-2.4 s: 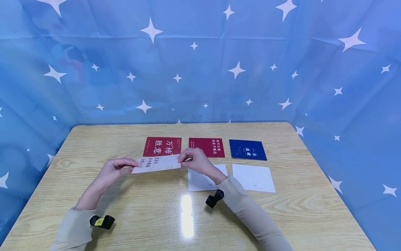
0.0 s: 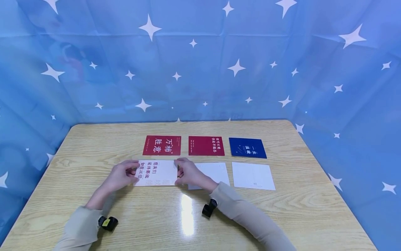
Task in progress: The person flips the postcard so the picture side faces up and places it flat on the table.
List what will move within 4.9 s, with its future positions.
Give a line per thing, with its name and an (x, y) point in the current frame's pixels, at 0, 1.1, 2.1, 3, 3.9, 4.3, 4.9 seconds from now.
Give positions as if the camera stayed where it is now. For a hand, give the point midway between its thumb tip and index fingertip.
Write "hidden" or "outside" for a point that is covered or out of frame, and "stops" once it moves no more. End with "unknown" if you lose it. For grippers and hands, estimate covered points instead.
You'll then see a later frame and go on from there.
left hand: (143, 173) (152, 165) (196, 168) stops
right hand: (179, 175) (190, 161) (219, 167) (226, 167) (226, 170) (226, 170) (233, 168)

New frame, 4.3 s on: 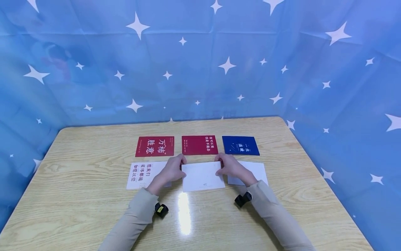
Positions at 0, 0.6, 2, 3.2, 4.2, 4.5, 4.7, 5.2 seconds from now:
white postcard with red Chinese text: (203, 176) (203, 171) (203, 163) (201, 166) (201, 169) stops
right hand: (220, 169) (226, 166) (228, 162) (226, 166) (224, 170) (224, 171) (224, 170) (226, 167)

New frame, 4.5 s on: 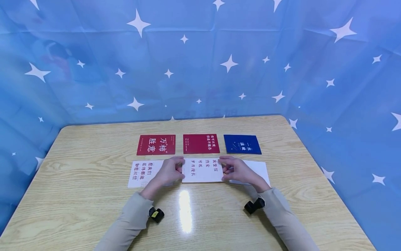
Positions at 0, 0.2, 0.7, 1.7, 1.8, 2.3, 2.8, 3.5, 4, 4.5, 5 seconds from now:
white postcard with red and gold text: (249, 172) (249, 172) (249, 172) (249, 172) (249, 172) (249, 172) (250, 173) (250, 173) (251, 172) (254, 167) (255, 163)
left hand: (189, 170) (189, 172) (188, 171) (232, 159) (235, 159) (238, 161) (236, 165) (238, 164) (239, 163) (240, 162) (240, 160)
right hand: (225, 170) (225, 170) (228, 166) (262, 161) (265, 161) (269, 165) (268, 165) (268, 168) (275, 171) (280, 168) (278, 164)

